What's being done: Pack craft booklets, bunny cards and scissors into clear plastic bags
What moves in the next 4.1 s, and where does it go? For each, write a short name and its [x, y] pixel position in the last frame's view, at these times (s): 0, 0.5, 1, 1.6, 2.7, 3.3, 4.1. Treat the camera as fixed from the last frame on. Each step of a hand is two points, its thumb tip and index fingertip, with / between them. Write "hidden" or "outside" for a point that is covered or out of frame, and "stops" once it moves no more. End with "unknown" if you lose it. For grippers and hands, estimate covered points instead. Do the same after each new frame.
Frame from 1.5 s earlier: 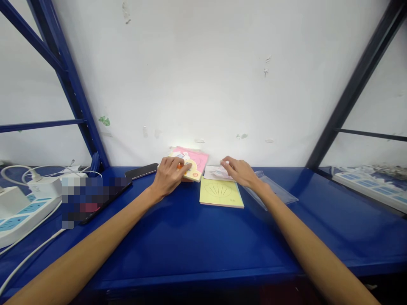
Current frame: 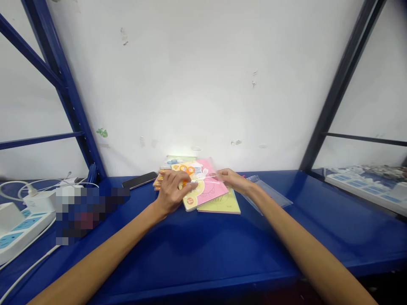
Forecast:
pink craft booklet: [208, 186] [222, 178] [222, 177] [230, 169] [236, 168] [251, 160] [259, 153]
yellow bunny card: [192, 182] [206, 176] [206, 176] [216, 167] [223, 165] [241, 155] [248, 146]
orange scissors: [184, 172] [194, 170] [194, 171] [206, 163] [238, 165] [254, 160] [253, 196]
clear plastic bag: [198, 181] [199, 184] [199, 184] [212, 174] [215, 173] [214, 176] [239, 256]
left hand: [190, 183]/[196, 184] [189, 180]/[194, 184] [189, 179]/[197, 182] [186, 176]/[191, 166] [191, 176]/[198, 191] [195, 180]/[196, 192] [209, 223]/[194, 237]
right hand: [211, 176]/[212, 183] [220, 169]/[215, 172] [221, 169]/[215, 170] [230, 166]/[226, 167] [237, 163]/[234, 162] [253, 158]/[250, 157] [264, 151]/[262, 151]

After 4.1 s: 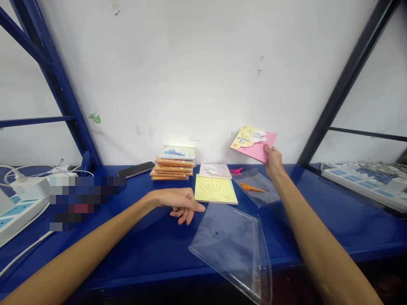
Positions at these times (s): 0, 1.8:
pink craft booklet: [259, 146] [324, 242]
yellow bunny card: [248, 138] [164, 218]
left hand: [207, 213]/[191, 226] [156, 209]/[140, 228]
right hand: [264, 144]/[262, 144] [321, 216]/[319, 224]

